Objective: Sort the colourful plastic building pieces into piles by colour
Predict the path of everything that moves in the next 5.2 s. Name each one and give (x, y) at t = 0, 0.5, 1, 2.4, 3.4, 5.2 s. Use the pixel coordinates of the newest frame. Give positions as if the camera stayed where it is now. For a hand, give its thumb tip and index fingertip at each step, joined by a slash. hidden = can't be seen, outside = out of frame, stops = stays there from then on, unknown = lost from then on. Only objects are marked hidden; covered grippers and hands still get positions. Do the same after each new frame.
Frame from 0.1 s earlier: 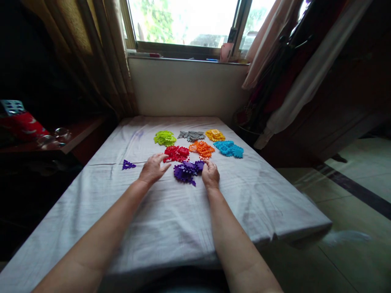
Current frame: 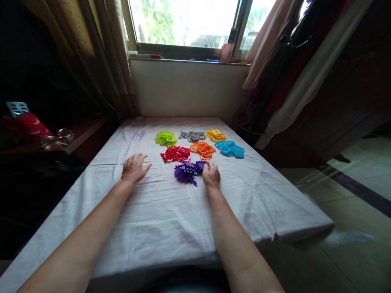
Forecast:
purple triangle piece: (132, 165) (148, 166) hidden hidden hidden hidden
bunch of purple pieces: (189, 172) (189, 172) (191, 170) (219, 170) (196, 185) (196, 185)
bunch of blue pieces: (230, 149) (230, 149) (230, 149) (230, 149) (229, 149) (172, 165)
left hand: (150, 163)/(148, 157) (150, 168)/(149, 163) (188, 173)/(186, 164) (157, 171)/(158, 164) (145, 166)/(145, 161) (130, 155)/(128, 155)
right hand: (206, 165)/(202, 161) (205, 166)/(202, 162) (202, 163)/(202, 160) (189, 180)/(192, 166) (241, 152)/(241, 151) unknown

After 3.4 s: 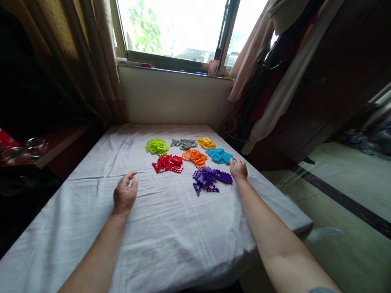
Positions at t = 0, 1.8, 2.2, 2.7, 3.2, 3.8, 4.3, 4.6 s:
bunch of purple pieces: (210, 178) (210, 178) (210, 178) (210, 178) (210, 178) (210, 178) (184, 188) (157, 184)
bunch of blue pieces: (220, 156) (164, 175) (164, 175) (164, 175) (164, 175) (164, 175) (164, 175) (155, 166)
bunch of yellow pieces: (206, 143) (206, 143) (193, 143) (158, 149) (157, 154) (148, 156) stops
bunch of lime green pieces: (156, 146) (156, 146) (157, 146) (145, 150) (137, 150) stops
bunch of red pieces: (168, 164) (168, 164) (168, 164) (168, 164) (135, 164) (133, 168) (139, 172) (134, 174)
left hand: (135, 179)/(136, 173) (118, 166)/(115, 166) (157, 140)/(153, 140) (142, 152)/(140, 153) (127, 157)/(125, 155) (130, 158)/(128, 156) (136, 171)/(133, 168) (135, 178)/(132, 172)

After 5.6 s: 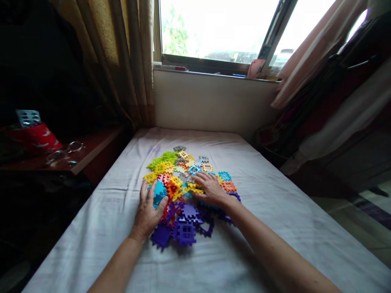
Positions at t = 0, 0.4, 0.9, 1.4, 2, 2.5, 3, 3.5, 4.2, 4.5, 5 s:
bunch of purple pieces: (186, 224) (186, 224) (186, 224) (186, 224) (186, 224) (186, 224) (186, 224) (178, 212) (180, 202) (184, 209) (184, 209)
bunch of blue pieces: (177, 183) (187, 194) (178, 194) (175, 201) (175, 201) (175, 201) (175, 201) hidden hidden hidden hidden
bunch of red pieces: (168, 187) (167, 184) (161, 182) (156, 185) (156, 185) (156, 185) (156, 185) hidden hidden hidden hidden
left hand: (163, 197)/(156, 181) (172, 206)/(164, 184) (170, 202)/(163, 183) (147, 191)/(142, 180) (147, 192)/(144, 182) (148, 192)/(145, 182) (165, 207)/(159, 187) (173, 205)/(165, 185) (178, 211)/(164, 187) (153, 202)/(144, 188) (123, 203)/(118, 193)
right hand: (192, 194)/(189, 177) (214, 176)/(217, 166) (186, 174)/(191, 164) (170, 156)/(172, 149) (169, 155)/(173, 157) (182, 153)/(181, 153) (204, 184)/(205, 171) (184, 199)/(187, 184) (186, 206)/(192, 187) (210, 191)/(206, 186) (219, 199)/(213, 196)

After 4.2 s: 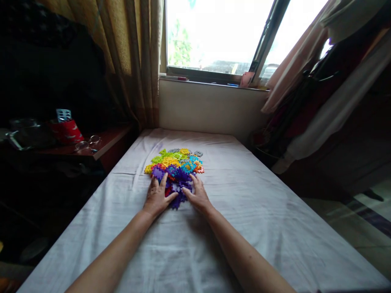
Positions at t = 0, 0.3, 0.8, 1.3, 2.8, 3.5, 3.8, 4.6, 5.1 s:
purple square piece: hidden hidden (150, 183) (150, 183) (144, 179) stops
left hand: (175, 191)/(165, 172) (156, 181)/(149, 171) (132, 183)/(128, 176) (152, 186)/(151, 179) (141, 182)/(142, 177) stops
right hand: (183, 187)/(188, 174) (202, 176)/(200, 173) (209, 183)/(205, 181) (207, 185)/(202, 184) (204, 187)/(199, 186) stops

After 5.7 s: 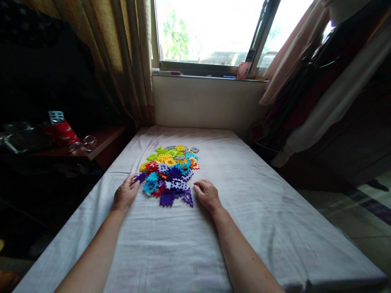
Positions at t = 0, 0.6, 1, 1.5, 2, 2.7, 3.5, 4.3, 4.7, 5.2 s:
bunch of purple pieces: (175, 186) (175, 186) (175, 186) (175, 186) (175, 186) (176, 179) (184, 187) (174, 195) stops
purple triangle piece: (188, 198) (188, 195) (195, 190) (201, 184) hidden hidden hidden (214, 180) stops
lime green frame piece: hidden hidden hidden hidden hidden hidden hidden (174, 170) (185, 192) (185, 192)
left hand: (138, 181)/(137, 175) (136, 181)/(133, 172) (137, 181)/(134, 173) (139, 182)/(138, 175) (161, 198)/(159, 179) (157, 178)/(146, 163) (157, 179)/(151, 162) (172, 178)/(170, 160) (154, 172)/(158, 165) (163, 160)/(159, 156)
right hand: (196, 186)/(192, 186) (184, 203)/(186, 186) (190, 197)/(193, 183) (197, 187)/(202, 179) (199, 180)/(205, 168) (183, 147)/(189, 145) (169, 166)/(164, 163) (174, 180)/(176, 158) (188, 167)/(187, 153) (175, 161)/(180, 153)

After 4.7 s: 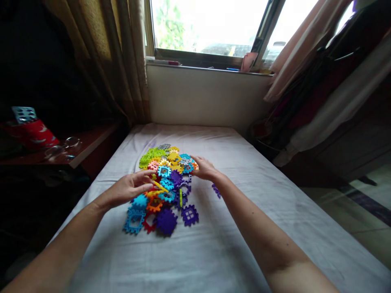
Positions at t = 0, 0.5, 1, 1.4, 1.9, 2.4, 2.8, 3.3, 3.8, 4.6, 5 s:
bunch of purple pieces: (176, 205) (176, 205) (176, 205) (184, 202) (181, 201) stops
small purple piece: hidden hidden hidden hidden hidden hidden (220, 179) (216, 187) hidden hidden hidden
purple square piece: hidden hidden hidden (190, 188) (190, 188) (190, 188) (190, 188) (190, 188) (190, 188) (230, 184) (235, 190)
lime green frame piece: (181, 197) (181, 197) (181, 197) (181, 197) (181, 197) (181, 197) (181, 197) (181, 197) (177, 214) (176, 213) (132, 200)
left hand: (153, 184)/(156, 172) (162, 165)/(157, 159) (159, 206)/(156, 181) (172, 211)/(173, 201) (191, 235)/(194, 223) (184, 229)/(189, 213) (184, 228)/(188, 215) (183, 229)/(189, 216) (179, 225)/(181, 218) (171, 218)/(173, 214) (132, 200)/(133, 200)
right hand: (191, 172)/(188, 155) (175, 165)/(180, 155) (191, 173)/(189, 165) (219, 191)/(214, 186) (193, 207)/(192, 197) (199, 190)/(191, 180) (222, 183)/(216, 176) (217, 192)/(215, 181) (212, 190)/(210, 179) (237, 180)/(234, 176) (200, 195)/(199, 190)

